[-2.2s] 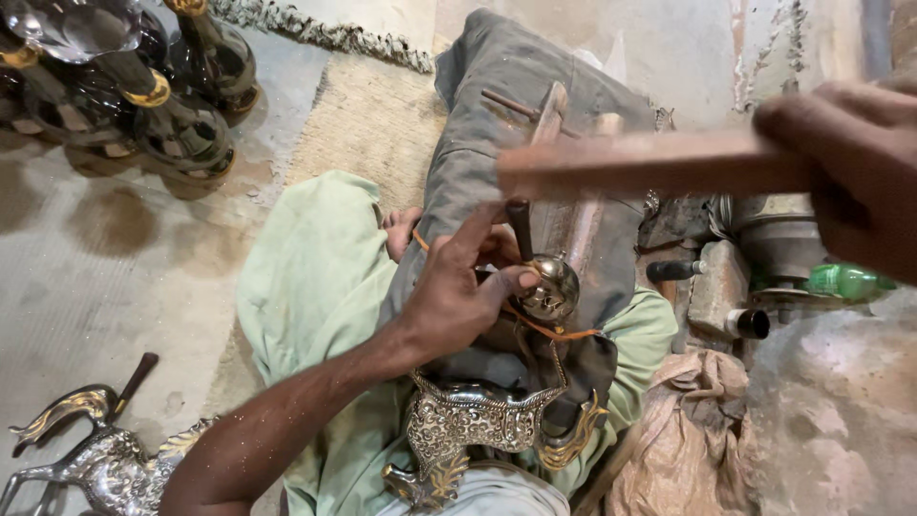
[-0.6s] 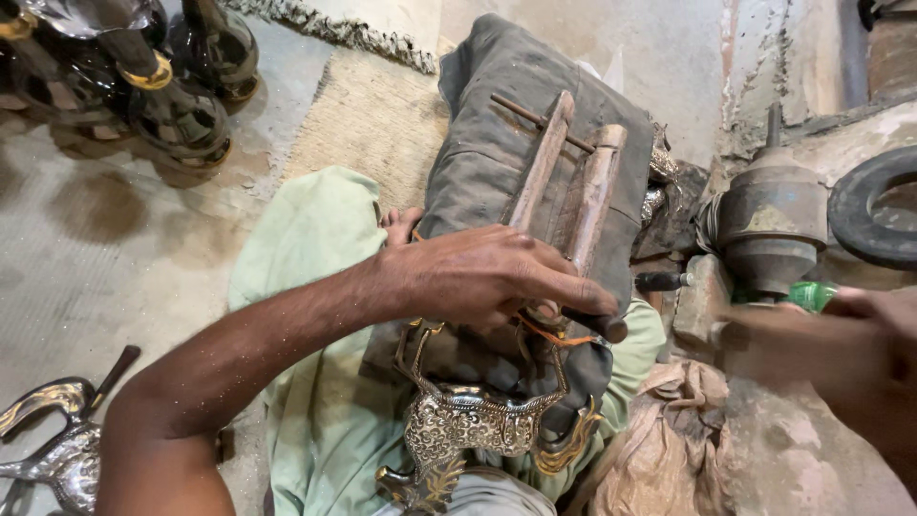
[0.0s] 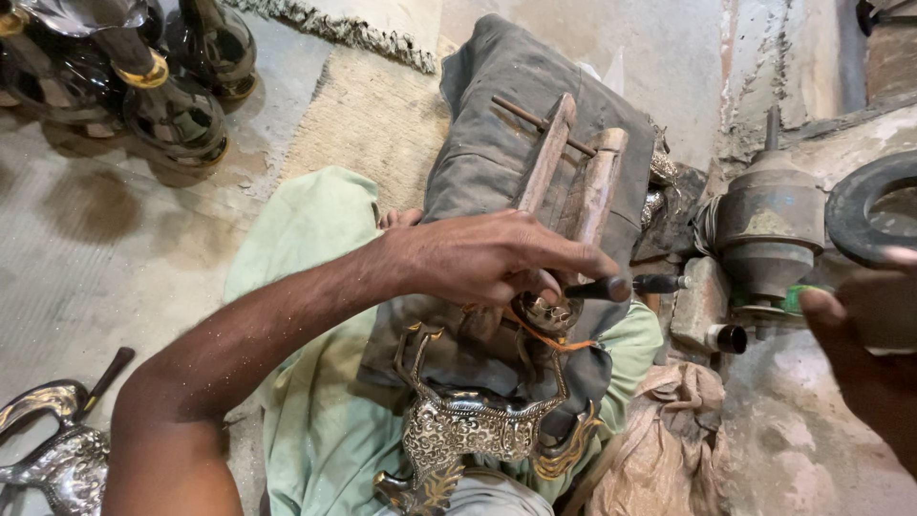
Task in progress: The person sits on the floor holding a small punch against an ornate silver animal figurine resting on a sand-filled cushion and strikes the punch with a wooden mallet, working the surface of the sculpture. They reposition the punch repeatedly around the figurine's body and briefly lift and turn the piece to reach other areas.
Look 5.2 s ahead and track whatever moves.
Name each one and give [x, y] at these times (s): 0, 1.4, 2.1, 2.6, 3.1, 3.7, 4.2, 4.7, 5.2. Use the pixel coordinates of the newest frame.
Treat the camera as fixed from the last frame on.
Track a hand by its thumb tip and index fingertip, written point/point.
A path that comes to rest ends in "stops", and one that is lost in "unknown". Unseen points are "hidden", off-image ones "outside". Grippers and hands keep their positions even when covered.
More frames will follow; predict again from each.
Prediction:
wooden mallet stick: [881, 308] [707, 148] [641, 155] [707, 286] [669, 288] [796, 236] [707, 289] [711, 292] [731, 310]
small dark metal punch: [590, 290] [520, 247] [500, 240] [619, 336] [626, 343] [631, 333] [631, 333] [625, 318] hidden
left hand: [525, 280]/[621, 270] [528, 285]/[526, 231] [527, 289]/[511, 219] [595, 344]/[633, 311] [584, 342]/[653, 311] [589, 338]/[655, 305] [596, 333]/[656, 309] [578, 330]/[643, 299] [571, 329]/[630, 307]
right hand: [817, 311]/[845, 270] [802, 171]/[792, 95] [735, 241]/[754, 177] [733, 351]/[787, 313] [757, 311]/[767, 285] [806, 312]/[822, 290] [778, 309]/[788, 277] [786, 318]/[804, 288] [791, 334]/[806, 306]

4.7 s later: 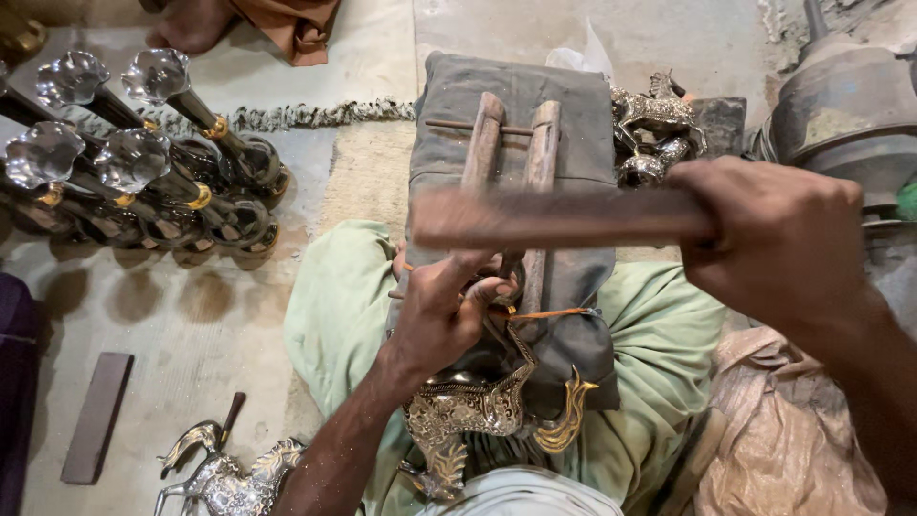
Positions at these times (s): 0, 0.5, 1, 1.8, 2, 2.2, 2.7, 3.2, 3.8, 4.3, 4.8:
wooden mallet stick: [587, 218] [605, 229] [588, 250] [618, 194] [565, 196] [573, 119] [622, 78] [662, 61] [591, 164] [588, 173] [565, 221]
small dark metal punch: [507, 264] hidden hidden [470, 245] [486, 258] [486, 248] [486, 251] [485, 249] [482, 255] [482, 256] [478, 248]
left hand: [478, 286]/[503, 242] [471, 286]/[501, 253] [461, 290]/[503, 264] [482, 269]/[462, 224] [474, 272]/[475, 240] [484, 267]/[475, 228] [488, 268]/[479, 239] [488, 268]/[475, 226] [486, 269]/[478, 232] [472, 275]/[477, 236] [465, 278]/[482, 252]
right hand: [676, 220]/[673, 185] [674, 235]/[674, 202] [686, 268]/[668, 209] [660, 228]/[677, 166] [640, 203]/[643, 140] [636, 174]/[636, 98] [694, 140]/[682, 94] [703, 162]/[687, 117] [716, 171]/[692, 115] [688, 169]/[694, 118] [661, 182]/[648, 148]

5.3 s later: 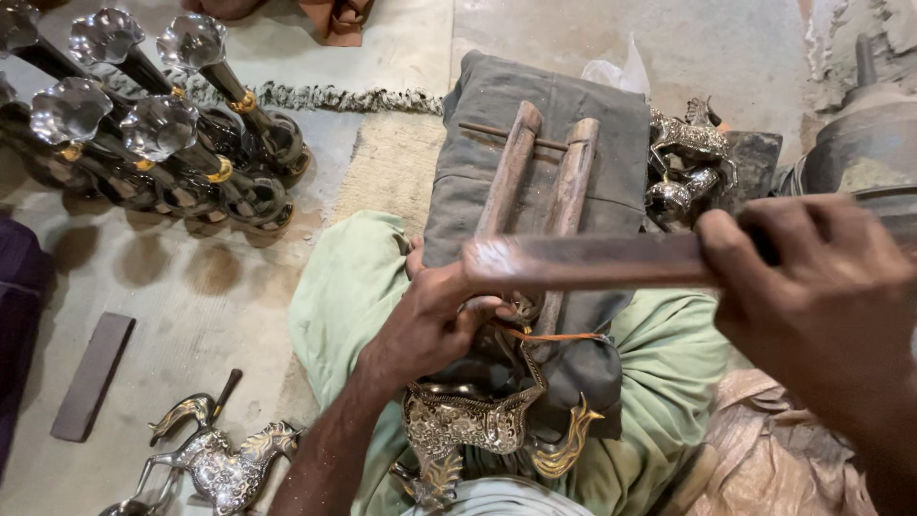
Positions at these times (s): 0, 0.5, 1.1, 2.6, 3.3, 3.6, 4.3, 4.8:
wooden mallet stick: [623, 261] [643, 209] [608, 143] [670, 72] [630, 180] [642, 194] [643, 209] [598, 151]
small dark metal punch: [495, 266] [491, 257] [482, 261] [482, 259] [486, 265] [487, 266] [491, 268] [470, 242]
left hand: [487, 300]/[511, 275] [485, 283]/[495, 237] [483, 285]/[483, 240] [484, 282]/[485, 239] [463, 287]/[488, 248] [480, 285]/[491, 249] [475, 280]/[495, 245] [487, 276]/[475, 232]
right hand: [718, 260]/[718, 216] [702, 273]/[721, 218] [709, 182]/[694, 141] [733, 190]/[715, 170] [747, 211]/[729, 173] [730, 220]/[714, 175] [746, 214]/[713, 157] [685, 160]/[667, 93]

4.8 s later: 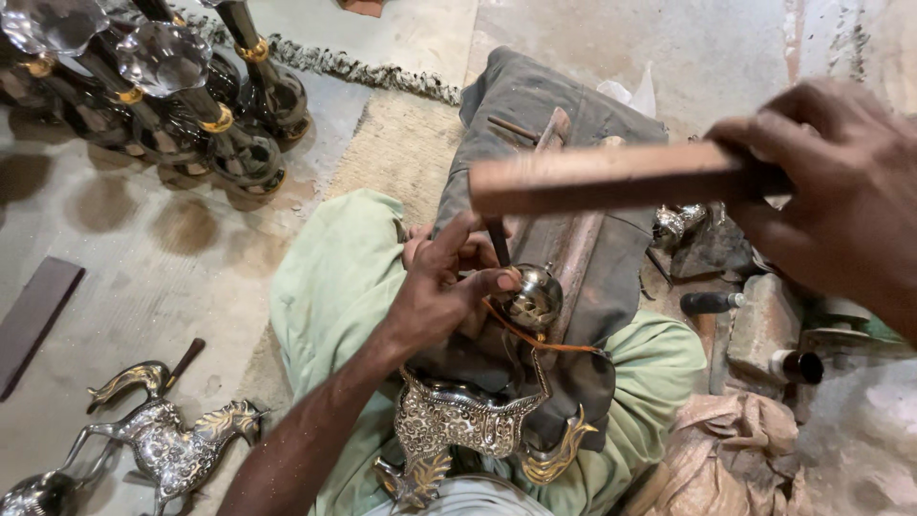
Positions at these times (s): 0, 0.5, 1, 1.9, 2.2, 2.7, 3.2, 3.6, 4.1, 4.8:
wooden mallet stick: [645, 175] [635, 135] [649, 121] [657, 184] [669, 188] [684, 185] [662, 284] [685, 354] [759, 421] [765, 408]
small dark metal punch: [500, 244] [499, 245] [500, 244] [498, 252] [497, 251] [497, 257] [484, 259] [627, 315] [654, 357] [655, 347]
left hand: [515, 280]/[505, 233] [516, 285]/[504, 237] [511, 283]/[506, 230] [493, 280]/[502, 237] [486, 274]/[504, 233] [480, 269]/[501, 228] [483, 270]/[505, 227] [588, 310]/[653, 300] [608, 340]/[677, 344] [600, 355]/[658, 336]
right hand: [728, 197]/[726, 131] [740, 157]/[726, 107] [751, 166]/[744, 103] [763, 194]/[764, 137] [768, 210]/[763, 157] [812, 227]/[773, 170] [789, 311]/[774, 254] [646, 396]/[669, 395] [646, 425]/[664, 430] [664, 426]/[703, 411]

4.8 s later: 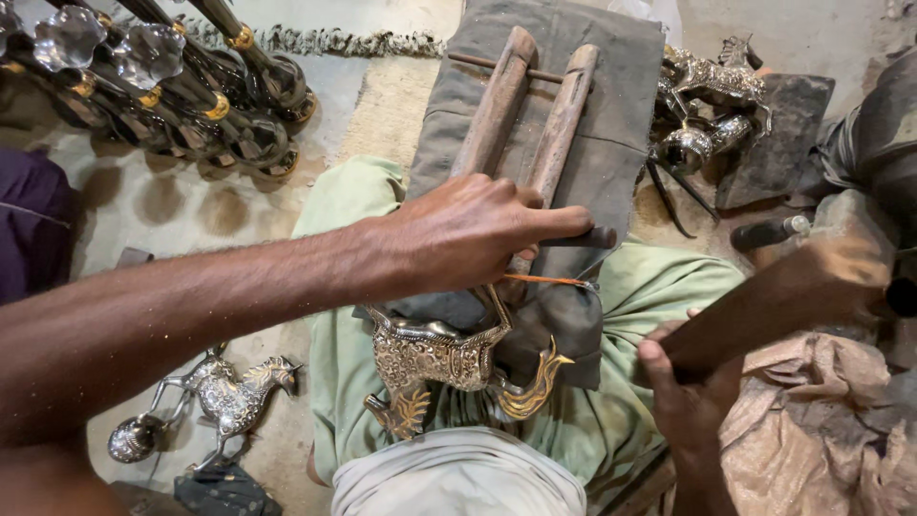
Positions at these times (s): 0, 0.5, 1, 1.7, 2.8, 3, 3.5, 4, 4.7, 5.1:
wooden mallet stick: [759, 312] [670, 306] [782, 317] [674, 307] [695, 291] [712, 286] [843, 286] [712, 268] [801, 296] [799, 278]
small dark metal punch: [576, 238] [576, 242] [580, 245] [584, 244] [578, 229] [570, 220] [571, 217] [568, 220] stops
left hand: [521, 254]/[576, 225] [528, 244]/[590, 227] [528, 249]/[586, 228] [523, 244]/[587, 228] [535, 226]/[583, 217] [527, 216]/[579, 206] [526, 207]/[582, 200] [523, 229]/[579, 204] [521, 218]/[582, 207] [523, 218]/[580, 209]
right hand: [642, 342]/[689, 324] [648, 355]/[695, 330] [655, 345]/[697, 322] [650, 347]/[692, 327] [652, 333]/[707, 303] [671, 318]/[733, 294] [702, 290]/[768, 268] [680, 300]/[734, 289] [681, 303]/[733, 284] [684, 302]/[718, 299]

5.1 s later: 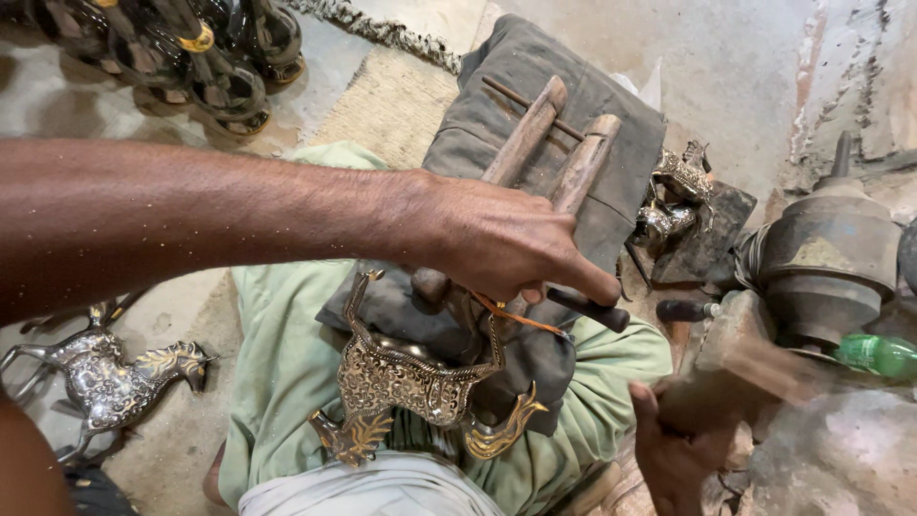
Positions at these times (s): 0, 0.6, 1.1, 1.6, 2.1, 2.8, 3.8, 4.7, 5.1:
wooden mallet stick: [731, 384] [693, 375] [691, 360] [660, 345] [694, 350] [721, 306] [812, 340] [735, 327] [816, 373]
small dark metal punch: [585, 307] [590, 307] [598, 305] [580, 286] [574, 281] [570, 271] [563, 274] [549, 257] [534, 273]
left hand: [542, 289]/[601, 297] [551, 292]/[596, 294] [556, 287]/[599, 293] [536, 281]/[597, 274] [537, 274]/[596, 268] [524, 256]/[591, 256] [523, 269]/[581, 261] [508, 255]/[580, 244] [483, 252]/[564, 260]
right hand: [635, 383]/[662, 386] [621, 393]/[662, 391] [633, 385]/[671, 381] [624, 378]/[682, 371] [679, 371]/[725, 366] [721, 308]/[764, 297] [719, 314]/[780, 303] [732, 349]/[764, 349] [753, 341]/[791, 326]

